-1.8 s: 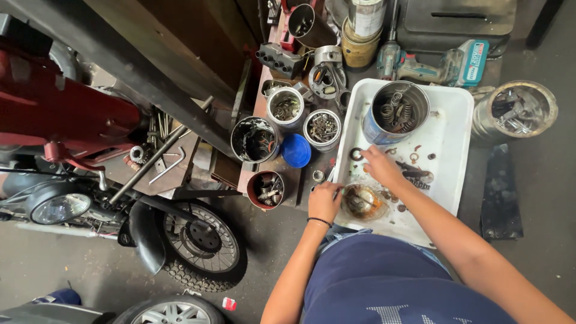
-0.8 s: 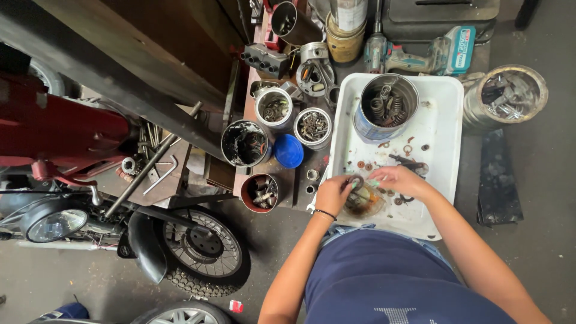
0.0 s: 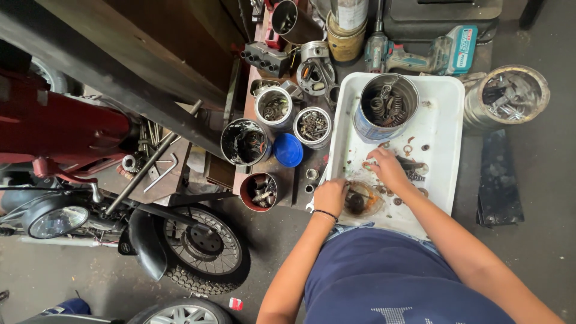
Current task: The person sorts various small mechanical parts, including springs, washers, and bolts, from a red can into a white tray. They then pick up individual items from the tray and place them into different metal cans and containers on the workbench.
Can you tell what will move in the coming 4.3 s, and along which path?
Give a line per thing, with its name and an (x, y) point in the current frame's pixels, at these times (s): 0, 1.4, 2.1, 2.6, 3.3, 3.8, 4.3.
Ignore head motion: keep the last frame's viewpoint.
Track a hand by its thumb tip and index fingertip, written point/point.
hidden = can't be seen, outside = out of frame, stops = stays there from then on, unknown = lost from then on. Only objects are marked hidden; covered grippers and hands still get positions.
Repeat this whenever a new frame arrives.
short piece of chain: (415, 177) (415, 177) (415, 177) (415, 177) (415, 177) (415, 177) (390, 171)
left hand: (346, 189)/(346, 185) (367, 185)/(368, 181) (355, 197)/(355, 187) (349, 193)/(351, 187) stops
right hand: (370, 167)/(368, 159) (380, 185)/(379, 181) (385, 194)/(377, 172) (382, 192)/(379, 182) (337, 142)/(335, 129) (398, 169)/(396, 161) (387, 178)/(387, 167)

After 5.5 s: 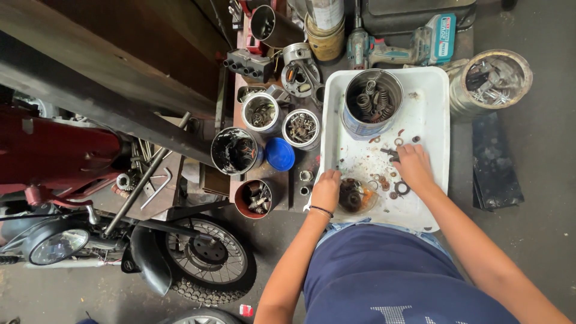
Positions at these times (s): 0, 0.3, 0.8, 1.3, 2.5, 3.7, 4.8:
dark metal rod: (392, 152) (395, 153) (378, 173) (360, 195) stops
right hand: (394, 165)/(398, 148) (392, 161)/(399, 154) (358, 197)/(360, 188) (389, 173)/(390, 170) (386, 148)/(379, 139) (398, 152)/(399, 147) (315, 141)/(310, 135)

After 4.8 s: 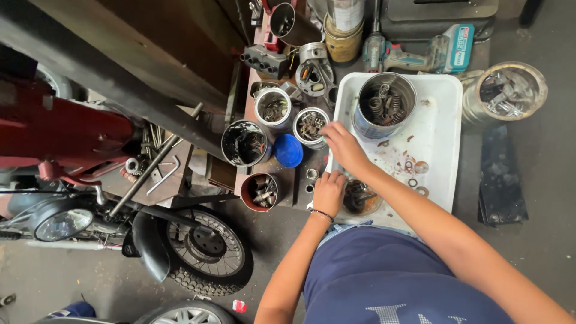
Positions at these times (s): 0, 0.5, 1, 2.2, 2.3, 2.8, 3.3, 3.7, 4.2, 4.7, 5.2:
left hand: (343, 186)/(343, 182) (344, 187)/(346, 182) (345, 186)/(348, 182) (364, 188)/(363, 177) (360, 184)/(359, 175) (252, 152)/(242, 149) (258, 149)/(250, 145) (324, 172)/(321, 164) (326, 175)/(325, 168) (345, 181)/(346, 174) (343, 185)/(343, 178)
right hand: (326, 140)/(321, 134) (400, 165)/(395, 157) (404, 168)/(402, 162) (367, 183)/(372, 161) (366, 183)/(371, 162) (360, 181)/(360, 164) (403, 170)/(402, 161) (390, 197)/(392, 186) (391, 192)/(392, 185) (391, 180)/(392, 176) (383, 183)/(382, 175)

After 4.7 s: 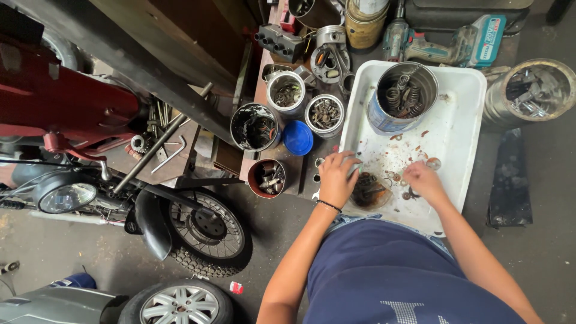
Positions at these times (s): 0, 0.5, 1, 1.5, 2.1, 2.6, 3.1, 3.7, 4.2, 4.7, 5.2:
small silver can of washers: (286, 93) (286, 93) (286, 93) (286, 93) (286, 93) (286, 93) (286, 93) (288, 80) (307, 67) (427, 137) (454, 132)
left hand: (357, 171)/(359, 164) (355, 175)/(356, 167) (356, 175)/(356, 170) (364, 175)/(363, 168) (367, 174)/(365, 168) (371, 176)/(371, 170) (314, 115)/(314, 104) (295, 91)/(296, 91) (307, 102)/(310, 101) (407, 163)/(412, 166) (437, 145)/(438, 151)
right hand: (402, 174)/(404, 169) (394, 175)/(394, 167) (381, 190)/(370, 179) (391, 175)/(389, 172) (408, 169)/(401, 160) (400, 178)/(400, 171) (402, 167)/(401, 161) (426, 166)/(434, 161) (402, 170)/(405, 160) (402, 190)/(401, 183) (420, 216)/(415, 207)

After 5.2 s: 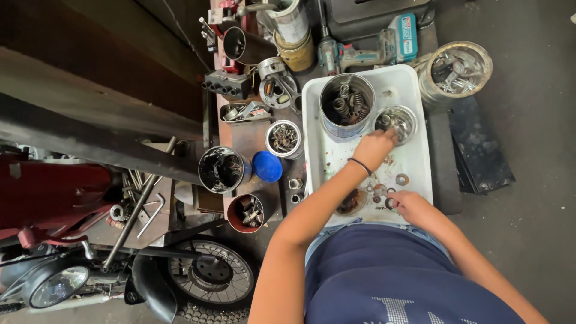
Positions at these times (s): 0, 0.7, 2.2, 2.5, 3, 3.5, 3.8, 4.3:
left hand: (388, 140)/(391, 144) (350, 154)/(355, 144) (321, 183)/(321, 176) (322, 183)/(322, 176) (321, 183)/(321, 178) (323, 184)/(323, 178) (323, 184)/(322, 179) (310, 180)/(309, 171)
right hand: (395, 208)/(390, 201) (394, 130)/(392, 121) (393, 128)/(393, 122) (371, 175)/(367, 167) (369, 189)/(366, 183) (373, 192)/(368, 184) (373, 190)/(371, 186) (387, 129)/(390, 119)

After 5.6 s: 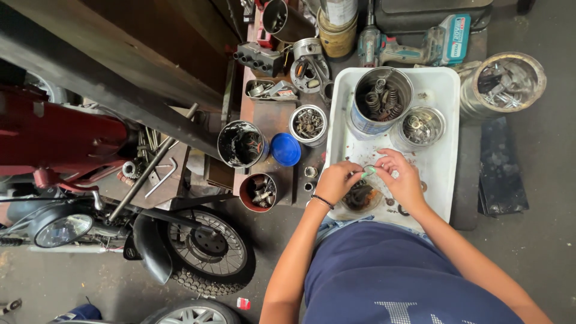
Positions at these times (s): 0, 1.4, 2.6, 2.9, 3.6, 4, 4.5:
black-stained can of rubber rings: (242, 144) (221, 123) (373, 165) (385, 171) (364, 150) stops
left hand: (363, 174)/(363, 170) (213, 147)/(214, 151) (349, 166)/(344, 167) (362, 170)/(356, 163) (342, 151)/(336, 145) (339, 159)/(329, 146) (345, 184)/(344, 174)
right hand: (375, 171)/(379, 151) (390, 171)/(389, 159) (393, 181)/(391, 170) (406, 182)/(406, 175) (381, 160)/(388, 149) (400, 168)/(398, 151) (394, 207)/(387, 196)

